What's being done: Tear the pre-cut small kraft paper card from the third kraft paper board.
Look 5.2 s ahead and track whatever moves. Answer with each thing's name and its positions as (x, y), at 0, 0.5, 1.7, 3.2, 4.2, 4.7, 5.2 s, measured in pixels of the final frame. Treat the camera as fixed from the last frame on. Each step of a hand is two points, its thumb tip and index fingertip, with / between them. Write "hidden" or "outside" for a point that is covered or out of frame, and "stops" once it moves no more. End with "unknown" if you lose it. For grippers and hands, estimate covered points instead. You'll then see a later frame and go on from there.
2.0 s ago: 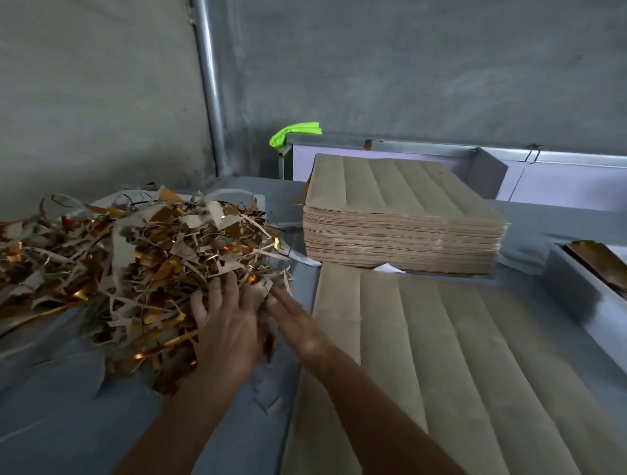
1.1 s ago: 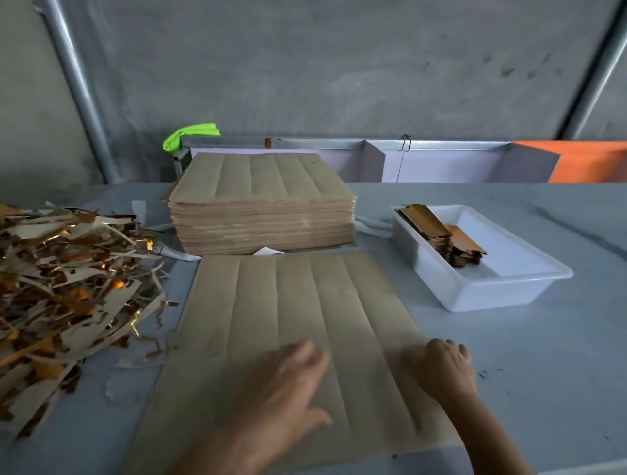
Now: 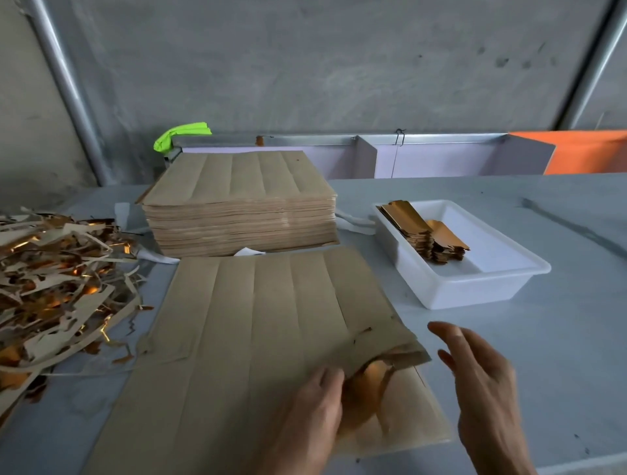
pre-cut kraft paper board: (274, 343) (275, 342) (277, 341) (276, 341) (261, 342) (262, 344) (254, 332)
bunch of small kraft cards: hidden hidden hidden (391, 356) (368, 352) (376, 357) (360, 369)
left hand: (347, 377)/(350, 374) (355, 391)/(343, 397) (440, 423)/(400, 377) (358, 356)/(361, 370) (332, 332)/(340, 338) (348, 327)/(347, 330) (380, 288)/(362, 313)
right hand: (443, 324)/(425, 322) (426, 333)/(407, 340) (417, 355)/(408, 358) (400, 364)/(401, 349) (360, 312)/(346, 316) (386, 346)/(376, 336) (364, 336)/(345, 336)

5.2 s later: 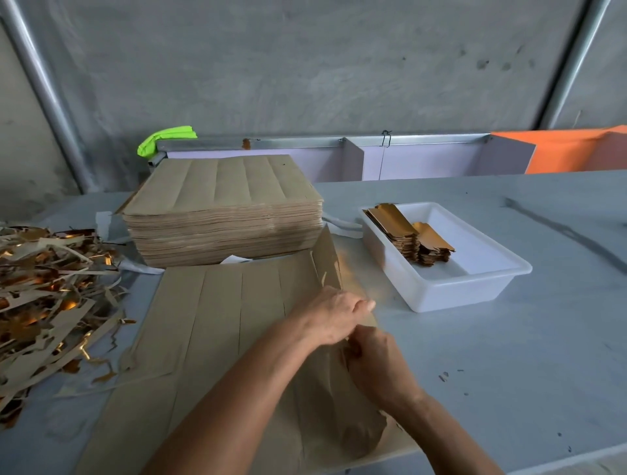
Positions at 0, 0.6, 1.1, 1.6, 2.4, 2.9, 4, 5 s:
pre-cut kraft paper board: (240, 343) (230, 337) (238, 333) (238, 333) (233, 328) (229, 332) (218, 327) (213, 320)
bunch of small kraft cards: (348, 377) (409, 324) (314, 292) (316, 297) (316, 297) (343, 320) (337, 292) (286, 243)
left hand: (366, 295)/(348, 320) (280, 318)/(289, 291) (301, 296)/(302, 274) (317, 312)/(313, 278) (307, 296)/(308, 290) (304, 305)/(317, 303) (272, 287)/(285, 289) (273, 263)/(279, 274)
right hand: (351, 344)/(332, 345) (429, 323)/(436, 304) (318, 300)/(314, 294) (313, 312)/(312, 295) (322, 301)/(307, 293) (333, 298)/(332, 313) (343, 278)/(343, 285) (288, 249)/(287, 248)

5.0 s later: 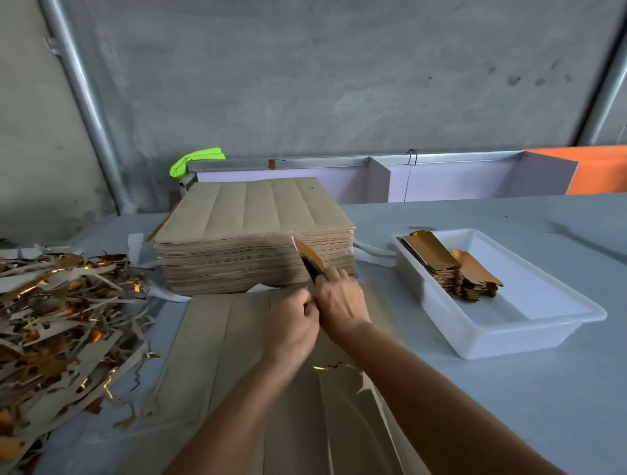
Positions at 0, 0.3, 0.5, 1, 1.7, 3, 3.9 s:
pre-cut kraft paper board: (240, 362) (236, 360) (237, 362) (247, 351) (240, 352) (233, 357) (226, 362)
bunch of small kraft cards: (318, 277) (345, 281) (356, 307) (350, 296) (353, 286) (342, 275) (365, 288)
left hand: (305, 300)/(312, 313) (285, 299)/(300, 306) (299, 301)/(311, 311) (341, 317)/(340, 326) (319, 268)/(316, 288) (279, 311)/(291, 316) (262, 317)/(274, 327)
right hand: (321, 284)/(318, 282) (349, 279)/(350, 291) (335, 290)/(336, 291) (340, 293)/(326, 286) (349, 266)/(346, 273) (350, 290)/(342, 272) (371, 269)/(373, 273)

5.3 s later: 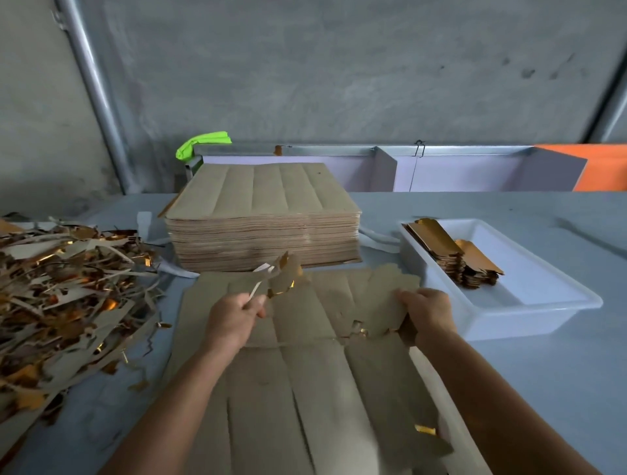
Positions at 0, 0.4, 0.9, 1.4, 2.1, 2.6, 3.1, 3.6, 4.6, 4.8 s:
pre-cut kraft paper board: (269, 362) (257, 375) (251, 374) (265, 376) (263, 378) (255, 376) (241, 378) (216, 386) (234, 394) (213, 389)
bunch of small kraft cards: (384, 299) (385, 311) (447, 296) (419, 292) (390, 350) (381, 377) (517, 318) (447, 365) (423, 408) (384, 419)
left hand: (261, 294)/(262, 316) (362, 356)/(320, 326) (342, 373)/(341, 349) (370, 343)/(379, 353) (329, 316)/(349, 320) (333, 337)/(348, 347) (329, 366)/(339, 380) (330, 388)/(305, 390) (369, 462)/outside (262, 363)/(261, 396)
right hand: (397, 295)/(396, 304) (401, 304)/(394, 314) (465, 290)/(465, 287) (442, 275)/(441, 281) (383, 324)/(385, 337) (394, 359)/(385, 364) (553, 317)/(553, 306) (449, 341)/(452, 326) (430, 389)/(422, 361) (387, 385)/(372, 368)

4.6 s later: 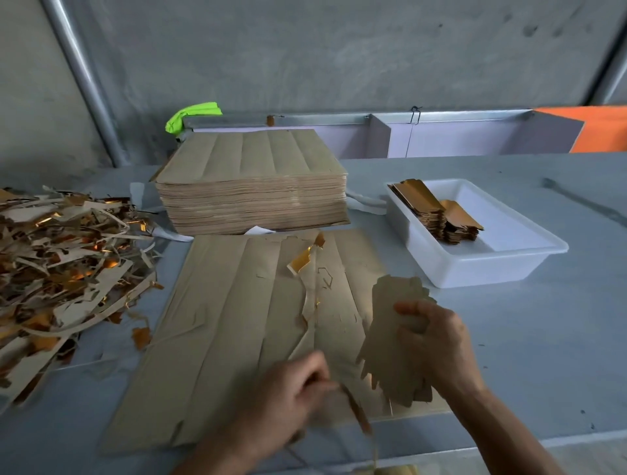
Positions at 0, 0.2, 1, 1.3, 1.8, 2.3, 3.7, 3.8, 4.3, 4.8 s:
pre-cut kraft paper board: (225, 328) (206, 324) (216, 327) (216, 323) (246, 336) (226, 330) (232, 319) (232, 319) (244, 314) (223, 316)
bunch of small kraft cards: (395, 338) (359, 347) (307, 375) (318, 371) (361, 347) (353, 354) (391, 269) (390, 274) (406, 273) (342, 295)
left hand: (342, 376)/(321, 386) (247, 297)/(246, 323) (271, 276)/(272, 300) (272, 308)/(274, 320) (258, 300)/(257, 294) (304, 325)/(307, 302) (324, 309)/(306, 291) (327, 307)/(304, 295) (351, 299)/(351, 293) (271, 270)/(279, 275)
right hand: (401, 322)/(395, 300) (362, 319)/(349, 306) (293, 295)/(290, 330) (313, 326)/(313, 331) (346, 318)/(334, 318) (360, 333)/(357, 336) (402, 255)/(394, 244) (402, 257)/(396, 250) (420, 256)/(413, 249) (341, 265)/(340, 281)

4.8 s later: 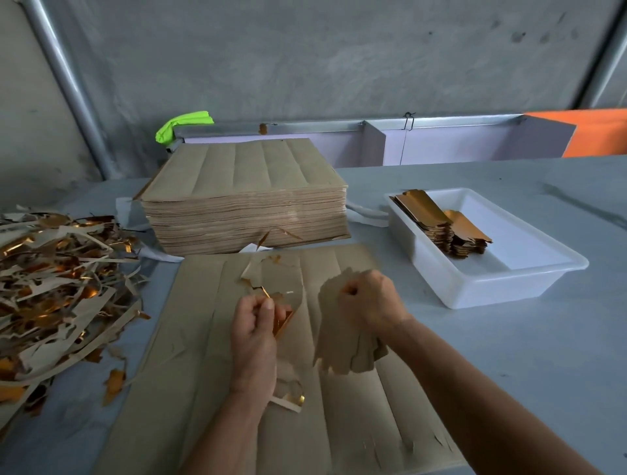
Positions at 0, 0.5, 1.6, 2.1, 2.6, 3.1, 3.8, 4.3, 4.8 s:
pre-cut kraft paper board: (216, 353) (217, 355) (238, 343) (218, 345) (224, 345) (231, 341) (268, 344) (277, 359) (287, 367)
bunch of small kraft cards: (348, 323) (323, 348) (375, 340) (407, 325) (326, 312) (358, 297) (362, 281) (409, 266) (385, 257)
left hand: (269, 298)/(278, 304) (261, 318)/(272, 315) (321, 287)/(327, 268) (269, 289)/(274, 263) (284, 289)/(282, 279) (312, 323)/(323, 299) (283, 240)/(268, 255) (240, 236)/(238, 241) (276, 260)/(276, 211)
right hand: (346, 290)/(346, 308) (315, 310)/(324, 311) (360, 309)/(357, 300) (400, 306)/(382, 266) (320, 269)/(323, 279) (358, 273)/(357, 273) (363, 272)/(365, 268) (407, 263)/(420, 258) (386, 251)/(394, 238)

